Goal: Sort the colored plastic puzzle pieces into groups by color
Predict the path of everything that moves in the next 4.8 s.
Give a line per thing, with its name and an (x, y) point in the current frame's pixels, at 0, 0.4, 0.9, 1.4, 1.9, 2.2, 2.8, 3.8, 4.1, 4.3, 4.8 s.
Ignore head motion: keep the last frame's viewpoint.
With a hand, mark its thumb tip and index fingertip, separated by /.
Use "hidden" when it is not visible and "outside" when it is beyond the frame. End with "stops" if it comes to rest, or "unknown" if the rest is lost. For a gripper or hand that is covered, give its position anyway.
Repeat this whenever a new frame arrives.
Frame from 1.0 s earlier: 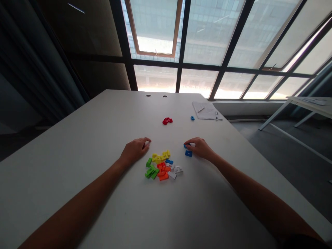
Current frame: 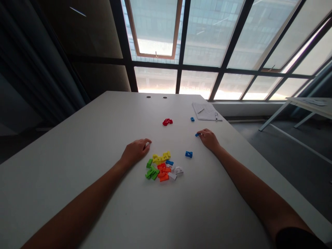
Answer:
blue puzzle piece: (198, 134) (196, 126) (196, 121) (194, 121) (194, 121) (193, 121) (193, 121) hidden hidden hidden hidden
blue puzzle piece: (189, 154) (189, 154) (189, 154) (189, 154) (189, 154) (189, 154) (188, 153) (193, 123) stops
right hand: (200, 135)/(197, 133) (197, 127)/(198, 125) (196, 123)/(197, 121) (197, 124)/(196, 118) (200, 125)/(197, 119) (200, 126)/(198, 120) (190, 156)/(189, 153) (194, 126)/(194, 121) (193, 128)/(192, 124) stops

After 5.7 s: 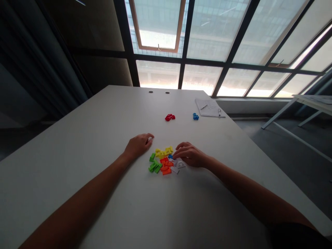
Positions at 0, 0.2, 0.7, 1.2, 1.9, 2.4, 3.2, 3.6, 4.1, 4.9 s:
blue puzzle piece: (171, 157) (176, 156) (194, 134) (204, 123) (201, 119) stops
yellow puzzle piece: (170, 149) (170, 149) (170, 149) (170, 149) (170, 149) (170, 149) (170, 149) (176, 144) (185, 127) (183, 117)
yellow puzzle piece: (167, 151) (167, 151) (167, 151) (167, 151) (167, 151) (167, 151) (167, 151) (172, 146) stops
right hand: (179, 156)/(172, 159) (181, 157)/(177, 160) (195, 136)/(194, 136) (204, 125)/(203, 123) (201, 122)/(202, 118) (201, 123)/(201, 118) (179, 148)/(172, 149) (180, 148)/(176, 147) (186, 128)/(183, 127) (186, 117)/(184, 113)

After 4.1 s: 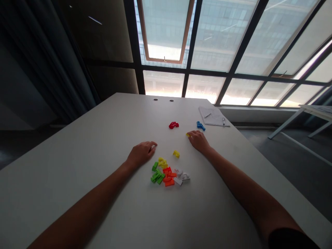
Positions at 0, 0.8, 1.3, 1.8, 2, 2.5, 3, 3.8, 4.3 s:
yellow puzzle piece: (188, 135) (187, 125) (187, 125) (187, 124) stops
yellow puzzle piece: (176, 154) (176, 154) (176, 154) (176, 154) (176, 154) (176, 154) (175, 153) (192, 138) (189, 138)
right hand: (189, 137)/(187, 135) (190, 126)/(188, 121) (189, 126)/(188, 124) (190, 126)/(189, 124) (191, 124)/(189, 124) (191, 127)/(188, 122) (177, 159)/(175, 156) (197, 140)/(193, 140) (189, 140)/(186, 139)

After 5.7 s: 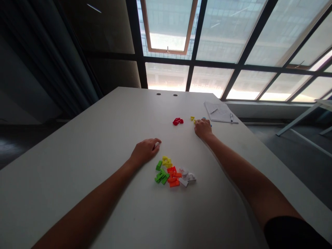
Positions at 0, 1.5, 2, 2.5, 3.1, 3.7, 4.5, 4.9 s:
yellow puzzle piece: (165, 160) (173, 151) (189, 132) (188, 122) (189, 120) stops
yellow puzzle piece: (169, 163) (169, 163) (169, 163) (169, 163) (169, 163) (169, 163) (178, 156) (193, 140)
right hand: (196, 126)/(194, 124) (176, 151)/(173, 151) (190, 133)/(191, 132) (187, 127)/(188, 122) (185, 125)/(188, 121) (190, 144)/(187, 141) (182, 155)/(179, 155) (196, 141)/(195, 141)

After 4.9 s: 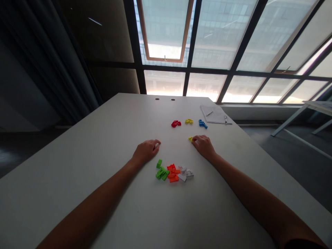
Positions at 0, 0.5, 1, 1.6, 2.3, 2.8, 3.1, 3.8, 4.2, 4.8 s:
yellow puzzle piece: (191, 140) (191, 141) (192, 131) (190, 124) stops
white puzzle piece: (182, 169) (182, 169) (182, 169) (182, 169) (182, 169) (182, 169) (182, 169) (183, 168) (196, 146) (208, 136)
right hand: (193, 142)/(193, 141) (191, 142)/(191, 139) (192, 132)/(190, 131) (192, 126)/(190, 124) (193, 126)/(191, 121) (192, 129)/(190, 127) (192, 141)/(188, 139) (188, 171)/(184, 172) (198, 148)/(196, 149) (208, 137)/(208, 135)

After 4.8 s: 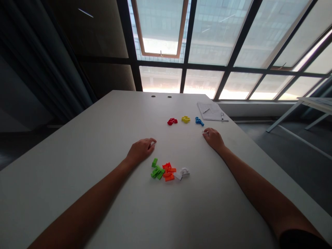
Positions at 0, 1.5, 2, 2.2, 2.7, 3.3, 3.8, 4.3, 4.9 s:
white puzzle piece: (185, 172) (185, 172) (185, 172) (186, 171) (211, 142) (210, 135) stops
right hand: (204, 134)/(204, 133) (202, 133)/(201, 130) (193, 172)/(188, 166) (188, 173)/(183, 172) (214, 143)/(210, 141) (210, 135)/(208, 133) (208, 137)/(205, 132) (208, 138)/(204, 133) (183, 178)/(180, 178)

